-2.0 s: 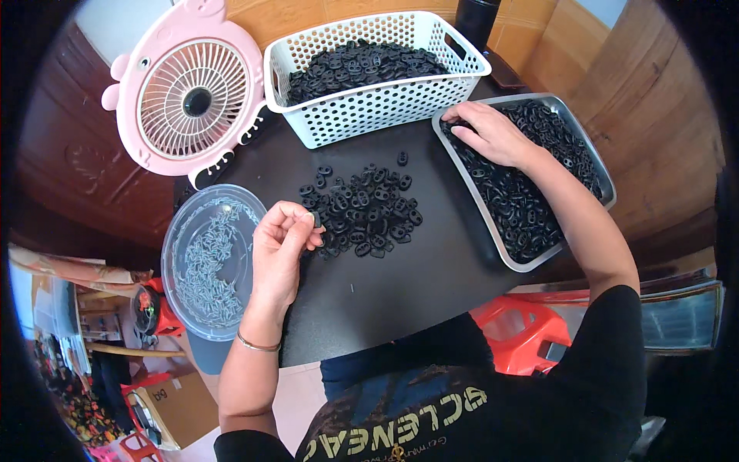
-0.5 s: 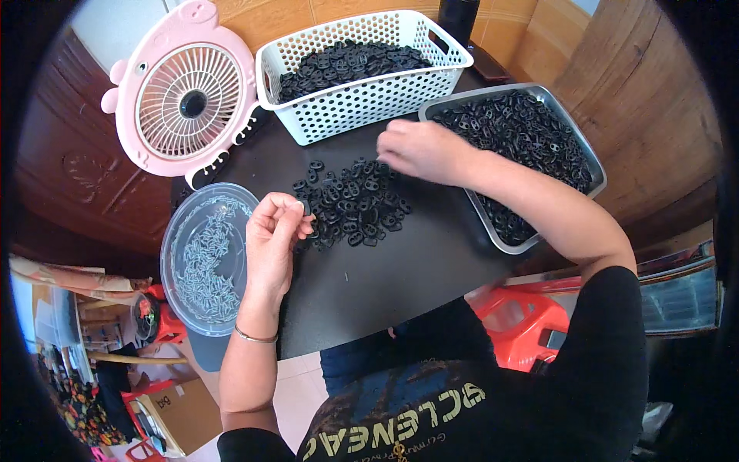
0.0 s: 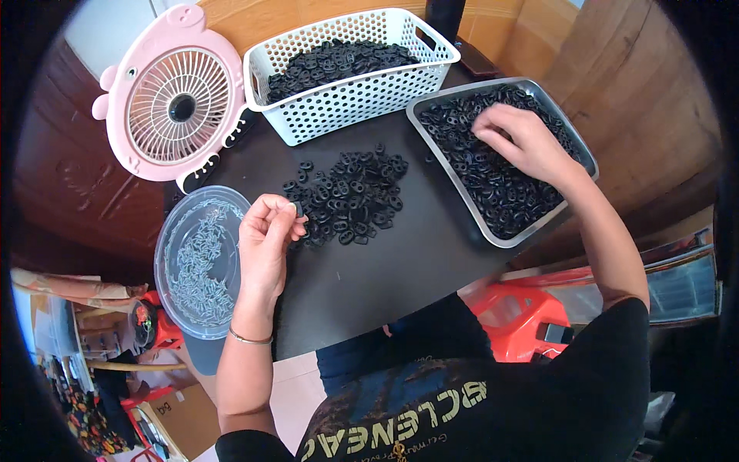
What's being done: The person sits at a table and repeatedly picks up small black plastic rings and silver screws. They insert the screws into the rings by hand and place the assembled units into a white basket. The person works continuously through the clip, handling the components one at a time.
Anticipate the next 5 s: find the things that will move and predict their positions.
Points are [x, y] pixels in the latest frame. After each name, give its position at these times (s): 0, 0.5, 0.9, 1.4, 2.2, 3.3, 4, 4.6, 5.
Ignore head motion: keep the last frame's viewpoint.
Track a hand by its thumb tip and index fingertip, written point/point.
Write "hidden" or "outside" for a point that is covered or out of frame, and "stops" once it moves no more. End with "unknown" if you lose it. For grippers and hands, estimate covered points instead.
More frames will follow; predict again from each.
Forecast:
small black plastic insert: hidden hidden hidden hidden hidden hidden [324, 207] [348, 165] [342, 172]
small silver screw: hidden hidden hidden hidden hidden hidden [317, 205] [346, 164] [341, 173]
left hand: [292, 204]/[292, 209] [290, 203]/[290, 210] [290, 204]/[291, 211] [288, 202]/[289, 207] [288, 202]/[289, 210] [295, 196]/[300, 197] [311, 209]/[318, 208] [319, 234]/[310, 215] [317, 234]/[309, 220]
right hand: [484, 139]/[484, 133] [489, 188]/[482, 154] [500, 200]/[498, 183] [500, 223]/[485, 201] [487, 199]/[486, 188] [312, 175]/[310, 166] [331, 203]/[321, 197] [355, 170]/[352, 160] [351, 175]/[349, 165]

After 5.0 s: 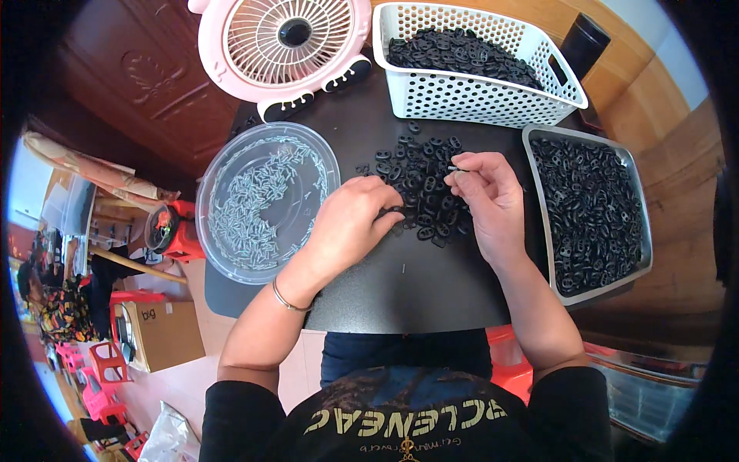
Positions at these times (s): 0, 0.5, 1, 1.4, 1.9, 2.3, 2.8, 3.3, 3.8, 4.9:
small black plastic insert: [453, 169] [432, 185] [434, 196] [432, 198] [434, 196] [427, 197] [426, 205] [437, 187] [431, 192] [429, 194]
black plastic oval ring: [395, 211] [402, 189] [409, 201] [414, 199] [412, 201] [413, 199] [409, 197] [407, 188] [412, 191] [415, 192]
small silver screw: [451, 169] [440, 184] [428, 200] [424, 197] [428, 197] [425, 201] [421, 206] [432, 187] [427, 194] hidden
left hand: [395, 217]/[394, 201] [388, 180]/[402, 180] [410, 207]/[408, 194] [406, 198]/[414, 187] [408, 205]/[412, 189] [408, 204]/[414, 189] [408, 200]/[411, 176] [403, 196]/[409, 175] [405, 201]/[410, 177] [409, 202]/[411, 180]
right hand: [461, 175]/[463, 164] [440, 193]/[442, 181] [433, 205]/[429, 188] [433, 205]/[431, 191] [435, 205]/[433, 189] [434, 203]/[432, 189] [428, 212]/[425, 197] [439, 193]/[432, 172] [434, 201]/[432, 183] [433, 203]/[436, 189]

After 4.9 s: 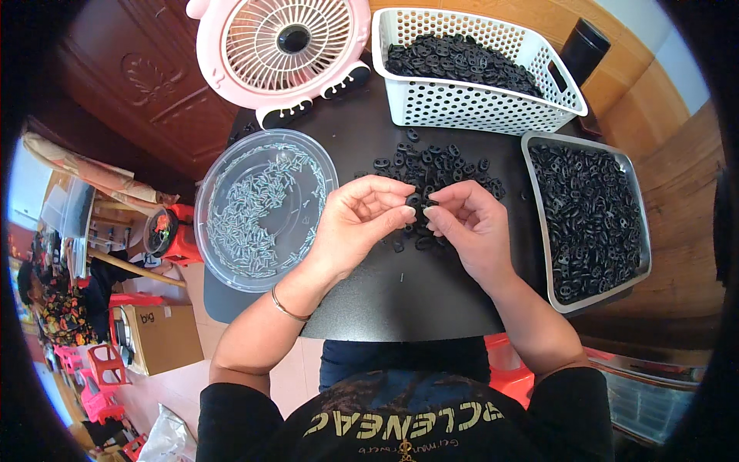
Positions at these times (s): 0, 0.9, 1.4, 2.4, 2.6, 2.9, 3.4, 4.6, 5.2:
black plastic oval ring: [413, 202] [417, 206] [418, 207] [418, 206] [420, 205] [417, 208] [416, 209] [420, 220] [419, 215]
left hand: [407, 212]/[409, 190] [410, 217]/[413, 193] [411, 219]/[414, 198] [410, 217]/[413, 198] [410, 217]/[412, 196] [409, 218]/[414, 200] [401, 204]/[410, 195] [408, 217]/[402, 208] [404, 212]/[401, 195]
right hand: [431, 213]/[434, 199] [430, 214]/[434, 204] [428, 216]/[433, 206] [430, 214]/[432, 204] [431, 214]/[434, 204] [428, 218]/[432, 208] [418, 225]/[418, 194] [415, 235]/[418, 210] [412, 233]/[413, 204]

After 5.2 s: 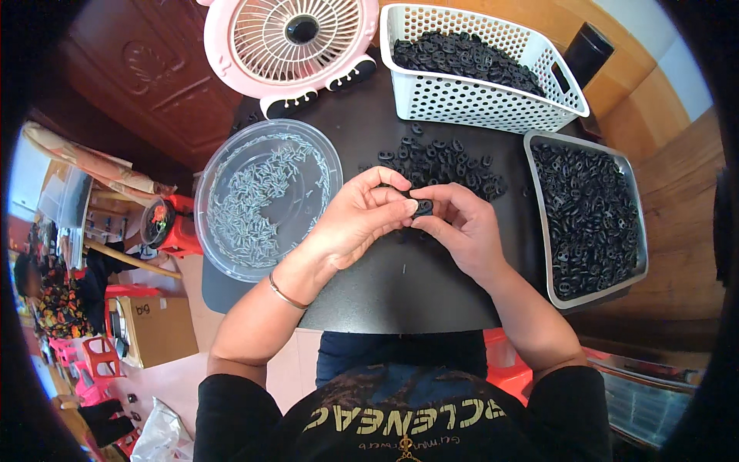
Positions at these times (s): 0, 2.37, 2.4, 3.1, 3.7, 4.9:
left hand: [408, 203]/[405, 187] [330, 381]/[299, 324] [339, 355]/[314, 297] [384, 311]/[387, 260] [360, 283]/[361, 243] [366, 282]/[350, 273]
right hand: [415, 225]/[417, 196] [482, 284]/[484, 277] [479, 284]/[481, 278] [471, 277]/[477, 274] [464, 286]/[470, 278] [484, 263]/[483, 259]

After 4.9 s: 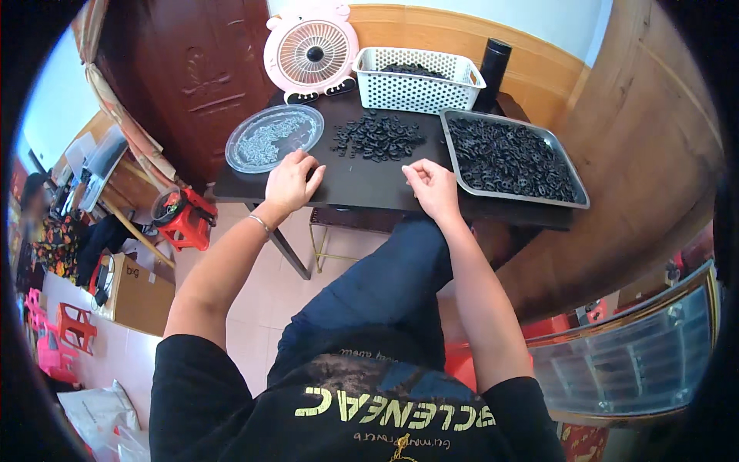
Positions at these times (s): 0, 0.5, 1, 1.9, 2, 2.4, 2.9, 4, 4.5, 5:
left hand: [325, 169]/[317, 168] [321, 171]/[318, 166] [294, 142]/[297, 138] [349, 117]/[351, 113] [348, 121]/[352, 118] [347, 125]/[349, 119] [349, 127]/[348, 114] [348, 122]/[349, 120] [349, 127]/[350, 129] [349, 127]/[349, 122]
right hand: [406, 169]/[409, 174] [405, 187]/[408, 187] [391, 152]/[390, 150] [355, 155]/[354, 152] [356, 156]/[355, 152] [368, 120]/[367, 117] [362, 119]/[362, 112] [363, 123]/[358, 116] [360, 125]/[356, 119] [364, 120]/[361, 117]

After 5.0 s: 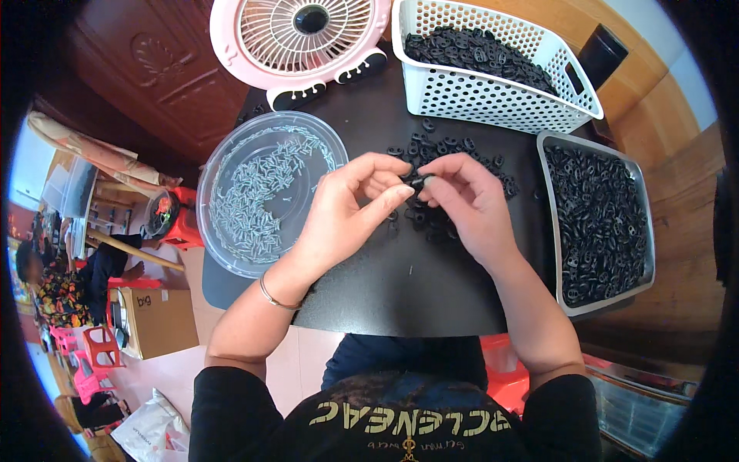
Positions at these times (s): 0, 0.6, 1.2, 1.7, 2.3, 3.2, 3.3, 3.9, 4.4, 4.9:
small black plastic insert: [419, 182] [434, 169] [432, 185] [432, 180] [430, 178] [422, 183] [422, 184] [422, 186] [420, 189] hidden
black plastic oval ring: hidden hidden [407, 195] [401, 179] [402, 179] [408, 179] [409, 180] [414, 183] [414, 189] [416, 197]
left hand: [406, 197]/[404, 181] [395, 223]/[400, 207] [408, 202]/[409, 188] [396, 179]/[398, 164] [395, 179]/[394, 163] [391, 184]/[390, 170] [393, 185]/[392, 170] [398, 190]/[397, 177] [397, 196]/[396, 185] [399, 190]/[397, 175]
right hand: [432, 181]/[424, 170] [436, 175]/[431, 162] [427, 192]/[426, 175] [429, 187]/[426, 168] [430, 189]/[427, 169] [423, 193]/[424, 177] [424, 194]/[424, 178] [423, 194]/[430, 181] [421, 196]/[426, 187] [409, 221]/[407, 182]

